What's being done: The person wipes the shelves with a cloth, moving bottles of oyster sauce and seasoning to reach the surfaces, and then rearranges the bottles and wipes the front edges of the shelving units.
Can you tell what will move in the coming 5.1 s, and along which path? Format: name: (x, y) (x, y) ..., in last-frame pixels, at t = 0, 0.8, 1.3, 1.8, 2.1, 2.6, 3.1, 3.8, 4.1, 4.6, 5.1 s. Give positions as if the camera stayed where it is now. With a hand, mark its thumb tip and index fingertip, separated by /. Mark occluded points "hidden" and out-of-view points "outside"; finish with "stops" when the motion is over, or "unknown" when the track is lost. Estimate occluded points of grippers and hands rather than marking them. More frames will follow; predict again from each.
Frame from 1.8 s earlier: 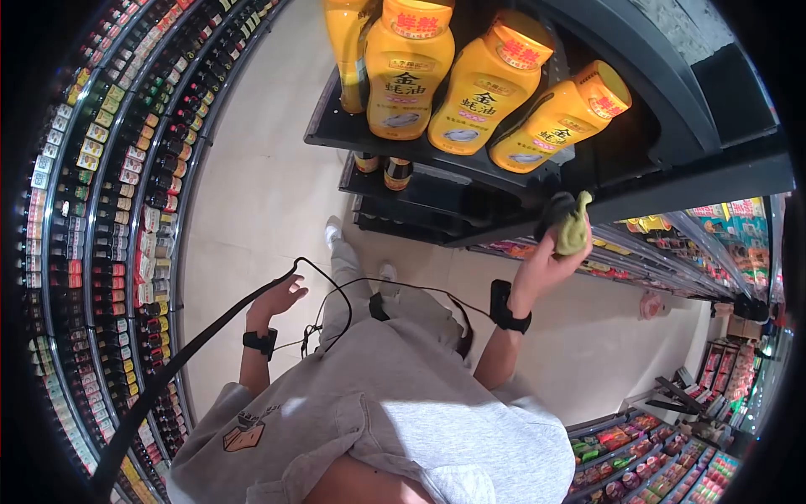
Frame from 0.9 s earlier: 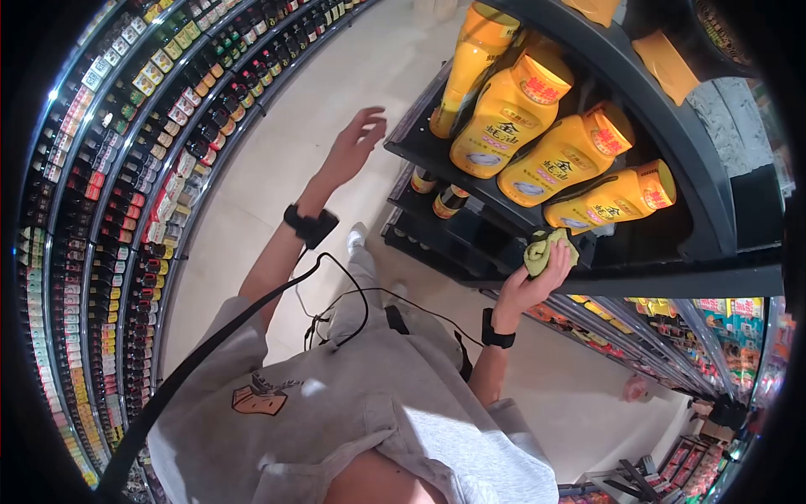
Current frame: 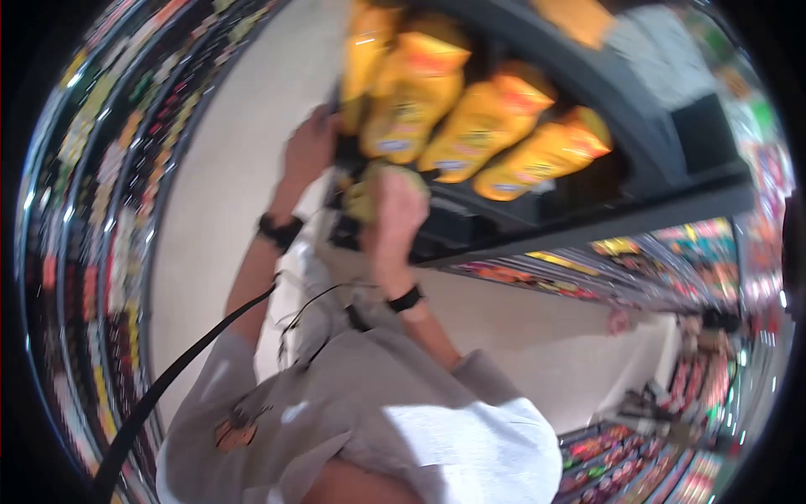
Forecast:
green cleaning cloth: (375, 194) (409, 203) (496, 226) (409, 202) (507, 227) (638, 275) (582, 236) (642, 204) (636, 172) (598, 148) (641, 161)
right hand: (377, 217)/(386, 177) (401, 226)/(403, 192) (487, 239)/(497, 213) (415, 224)/(412, 194) (494, 240)/(516, 217) (641, 278)/(667, 278) (562, 223)/(605, 229) (616, 202)/(653, 181) (609, 166)/(661, 153) (577, 173)/(620, 119) (635, 155)/(670, 134)

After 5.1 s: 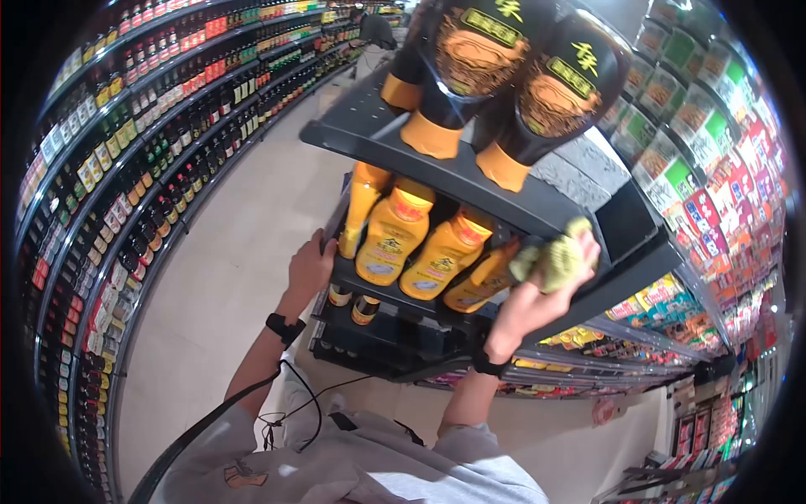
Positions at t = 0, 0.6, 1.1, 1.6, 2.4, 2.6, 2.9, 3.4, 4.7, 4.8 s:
green cleaning cloth: (558, 260) (505, 232) (499, 227) (502, 230) (592, 205) (580, 208) (577, 203) (583, 202) hidden hidden
left hand: (333, 241)/(319, 230) (333, 243)/(320, 232) (332, 242)/(319, 233) (333, 245)/(319, 233) (345, 123)/(341, 82) (359, 132)/(363, 119) (353, 126)/(356, 116) (351, 157)/(354, 114) (367, 68)/(389, 36) (370, 72)/(392, 42)
right hand: (553, 257)/(579, 233) (472, 250)/(506, 197) (478, 255)/(509, 199) (492, 258)/(514, 207) (603, 226)/(619, 186) (586, 227)/(595, 191) (581, 209)/(595, 191) (585, 204)/(603, 195) (592, 209)/(630, 220) (578, 202)/(614, 211)

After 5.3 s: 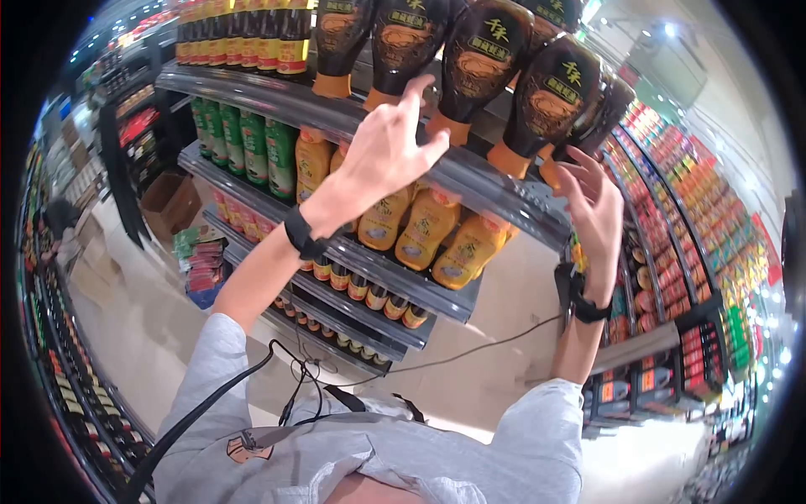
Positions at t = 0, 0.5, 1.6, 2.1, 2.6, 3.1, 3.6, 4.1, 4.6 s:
left hand: (442, 133)/(423, 85) (467, 131)/(440, 88) (467, 132)/(440, 97) (469, 133)/(438, 102) (467, 111)/(442, 80) (446, 99)/(429, 79) (399, 100)/(370, 87) (395, 101)/(372, 92) (343, 71)/(305, 36)
right hand: (561, 171)/(569, 154) (517, 160)/(527, 156) (505, 151)/(531, 154) (504, 149)/(533, 154) (512, 141)/(535, 158) stops

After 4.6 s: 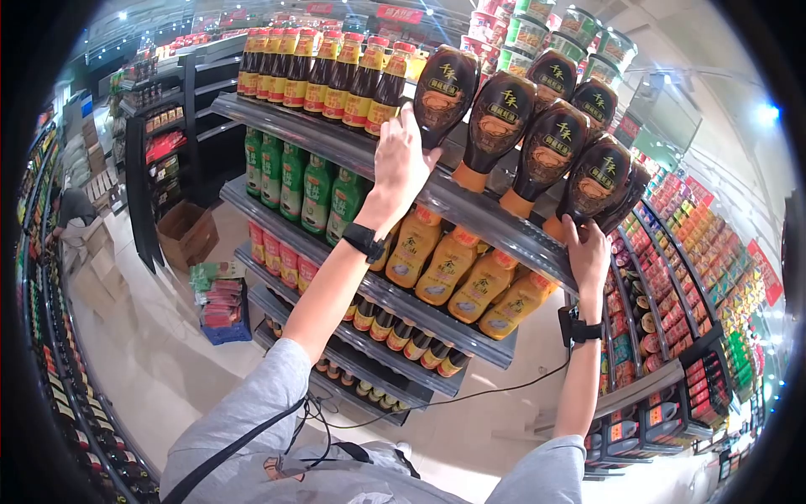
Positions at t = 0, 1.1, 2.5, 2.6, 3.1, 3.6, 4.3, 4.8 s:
left hand: (436, 145)/(408, 106) (437, 152)/(416, 140) (390, 186)/(397, 187) (404, 186)/(409, 188) (412, 182)/(412, 183) (413, 176)/(416, 180) (416, 172)/(418, 180) (354, 280)/(353, 275)
right hand: (566, 217)/(579, 228) (564, 218)/(579, 230) (584, 307)/(564, 306) (568, 298)/(544, 293) (564, 271)/(561, 268) (568, 266)/(562, 263) (570, 260)/(561, 258) (503, 362)/(493, 366)

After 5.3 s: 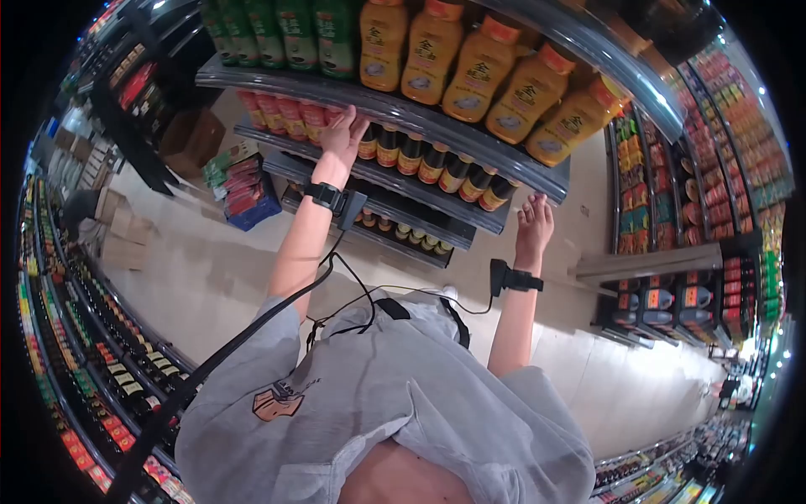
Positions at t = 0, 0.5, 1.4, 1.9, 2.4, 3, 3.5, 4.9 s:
left hand: (350, 107)/(351, 107) (351, 109)/(350, 108) (400, 129)/(404, 108) (397, 132)/(401, 114) (397, 128)/(401, 109) (402, 132)/(400, 118) (405, 131)/(404, 115) (430, 142)/(428, 123)
right hand: (545, 198)/(537, 194) (544, 196)/(535, 194) (552, 197)/(563, 184) (537, 196)/(549, 185) (537, 189)/(548, 178) (537, 193)/(550, 178) (539, 198)/(550, 185) (553, 324)/(555, 323)

